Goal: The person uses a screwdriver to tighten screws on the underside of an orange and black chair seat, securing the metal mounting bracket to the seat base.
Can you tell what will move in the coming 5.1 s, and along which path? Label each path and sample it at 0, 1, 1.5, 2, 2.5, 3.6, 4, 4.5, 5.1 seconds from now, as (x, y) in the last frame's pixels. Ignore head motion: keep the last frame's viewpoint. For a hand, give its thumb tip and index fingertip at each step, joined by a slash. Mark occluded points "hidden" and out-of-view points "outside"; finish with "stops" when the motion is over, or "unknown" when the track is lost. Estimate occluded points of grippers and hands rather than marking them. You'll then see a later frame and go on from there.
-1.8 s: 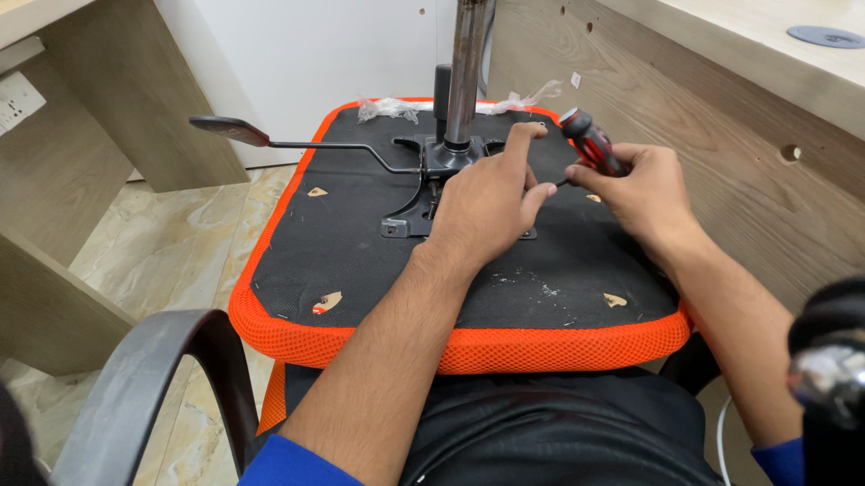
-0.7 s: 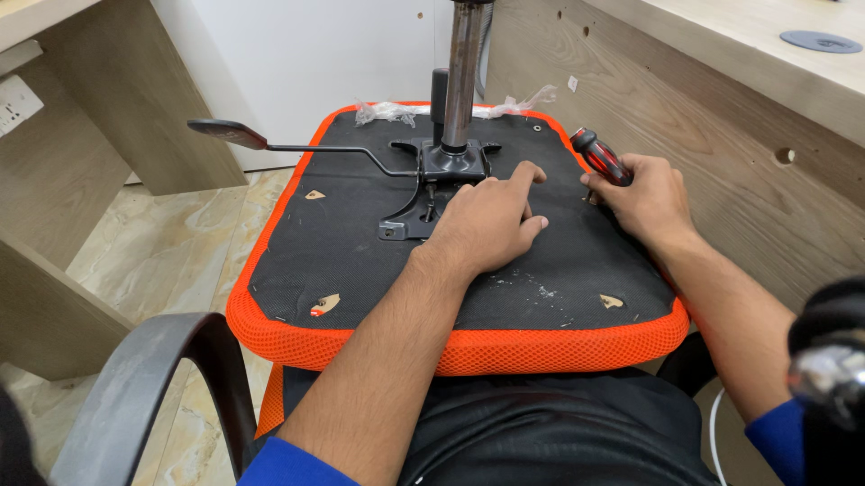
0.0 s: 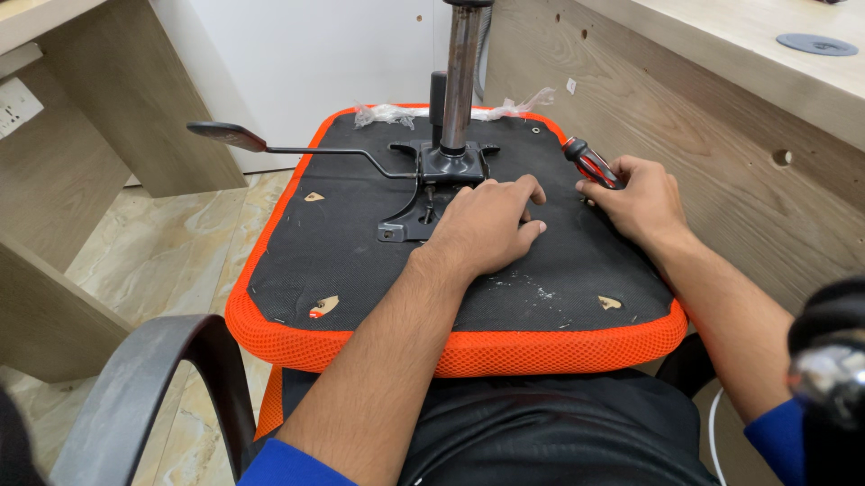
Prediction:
left hand: (538, 228)/(534, 204) (538, 229)/(532, 225) (515, 161)/(502, 123) (490, 133)/(434, 99) (480, 109)/(448, 111) (473, 106)/(453, 113) (474, 139)/(446, 106) stops

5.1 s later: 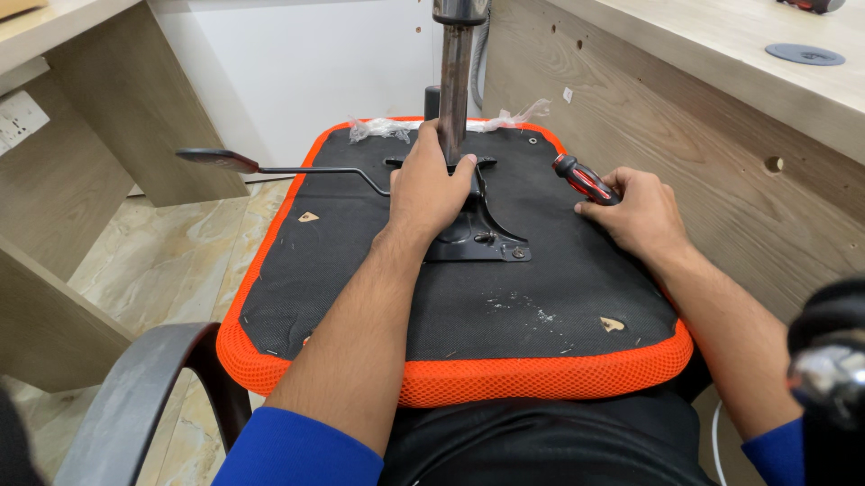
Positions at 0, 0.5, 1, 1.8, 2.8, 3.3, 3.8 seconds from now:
red and black screwdriver: (607, 197) (604, 194) (601, 195) (681, 124) (674, 123) (664, 119) (658, 109)
left hand: (469, 160)/(440, 123) (469, 161)/(441, 124) (471, 158)/(439, 121) (511, 145)/(496, 123) (588, 251)/(582, 220) (601, 228)/(597, 185) (606, 203)/(599, 192)
right hand: (582, 211)/(599, 194) (584, 210)/(596, 190) (570, 208)/(597, 189) (663, 114)/(692, 111) (670, 113)/(694, 101) (657, 113)/(685, 92) (644, 108)/(662, 83)

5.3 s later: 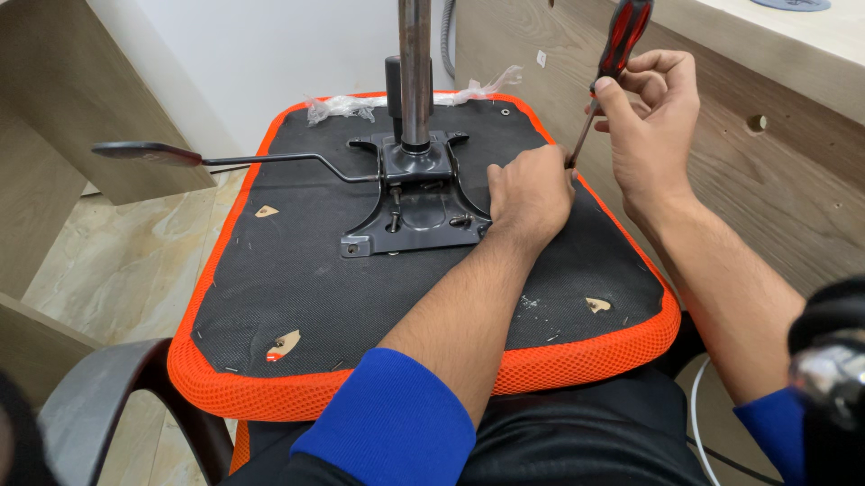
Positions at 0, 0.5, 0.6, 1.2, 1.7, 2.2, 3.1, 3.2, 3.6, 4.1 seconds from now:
right hand: (599, 87)/(633, 64) (606, 85)/(640, 61) (605, 87)/(640, 61) (604, 86)/(640, 62) (612, 85)/(646, 63) (618, 90)/(636, 42) (608, 86)/(640, 69) (602, 86)/(639, 71) (606, 86)/(637, 66) (604, 87)/(637, 63)

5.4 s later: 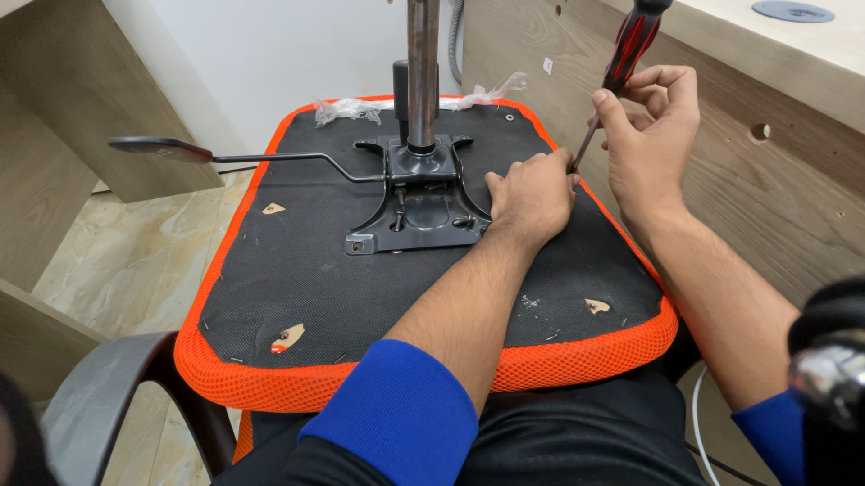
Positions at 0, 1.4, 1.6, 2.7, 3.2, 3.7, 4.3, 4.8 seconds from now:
right hand: (604, 95)/(639, 82) (598, 94)/(634, 84) (606, 88)/(641, 72) (609, 92)/(640, 67) (609, 95)/(643, 63) (610, 93)/(644, 61) (607, 93)/(642, 59) (610, 89)/(644, 68)

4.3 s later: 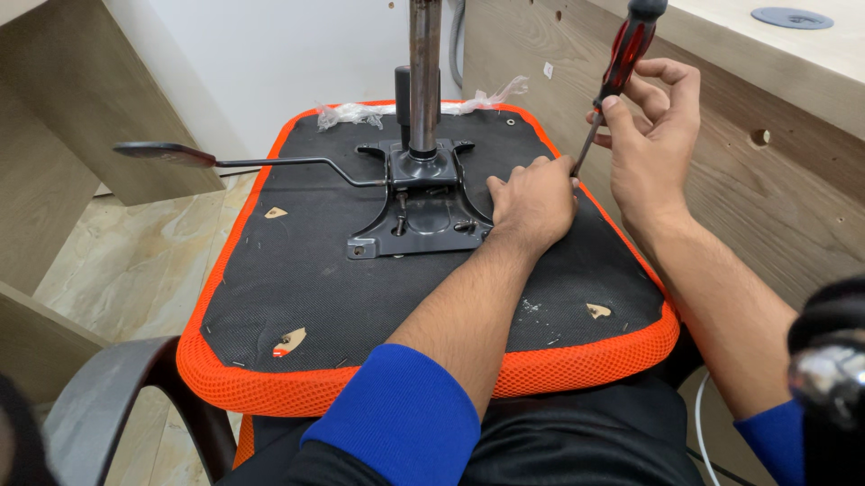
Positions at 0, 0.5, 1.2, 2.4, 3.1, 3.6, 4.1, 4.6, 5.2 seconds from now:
right hand: (608, 99)/(642, 66) (611, 95)/(644, 75) (602, 104)/(640, 78) (617, 100)/(649, 76) (620, 98)/(657, 80) (618, 105)/(652, 80) (618, 104)/(649, 84) stops

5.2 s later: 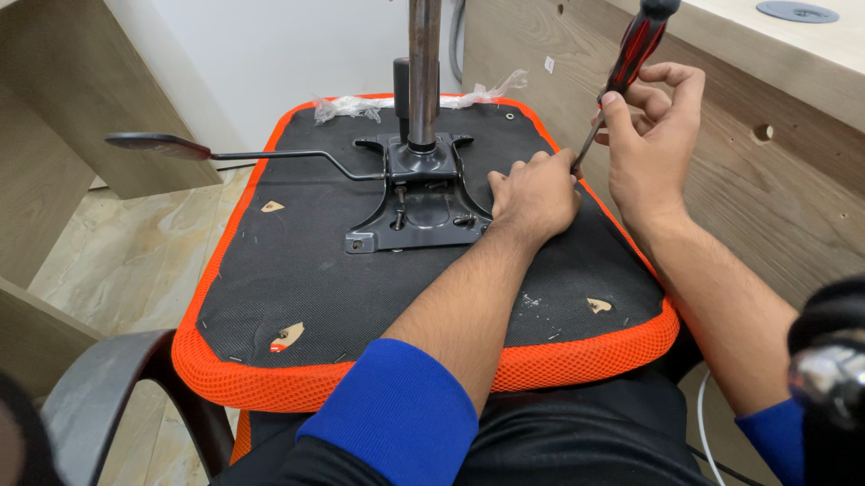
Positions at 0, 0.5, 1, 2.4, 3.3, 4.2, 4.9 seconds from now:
red and black screwdriver: (619, 84) (617, 84) (612, 83) (611, 86) (604, 85) (605, 83) (575, 94)
left hand: (573, 185)/(570, 174) (573, 183)/(569, 175) (572, 182)/(569, 172) (571, 185)/(567, 175) (571, 179)/(563, 176) (589, 178)/(574, 163) (579, 191)/(579, 176)
right hand: (611, 97)/(647, 77) (618, 97)/(647, 76) (613, 98)/(642, 77) (605, 102)/(638, 81) (597, 97)/(631, 81) (598, 98)/(625, 91) (594, 97)/(612, 65)

